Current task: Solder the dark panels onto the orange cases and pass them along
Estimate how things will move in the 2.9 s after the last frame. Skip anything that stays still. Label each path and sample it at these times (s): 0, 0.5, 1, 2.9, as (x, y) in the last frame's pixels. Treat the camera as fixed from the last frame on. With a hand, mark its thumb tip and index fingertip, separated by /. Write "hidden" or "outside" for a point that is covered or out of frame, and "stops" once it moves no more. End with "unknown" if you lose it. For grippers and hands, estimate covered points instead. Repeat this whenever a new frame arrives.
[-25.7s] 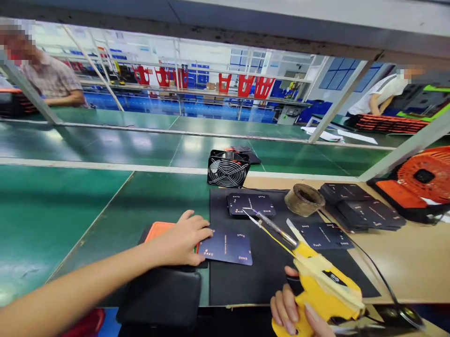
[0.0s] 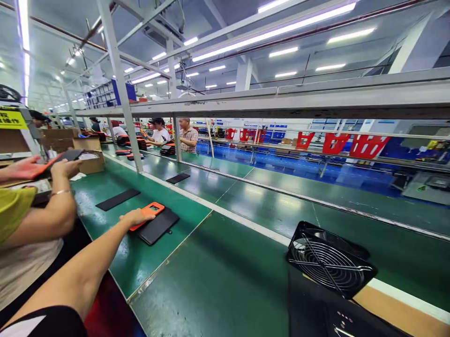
orange case with black flap: hidden (222, 313) outside outside

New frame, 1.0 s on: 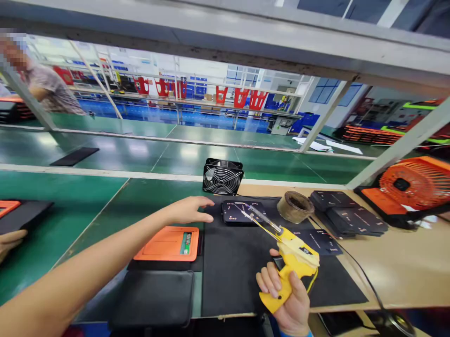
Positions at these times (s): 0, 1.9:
yellow soldering gun: (292, 259) (253, 294)
dark panel: (240, 211) (216, 243)
left hand: (211, 220)/(214, 206) (193, 236)/(194, 242)
right hand: (293, 268)/(274, 252) (238, 308)/(235, 308)

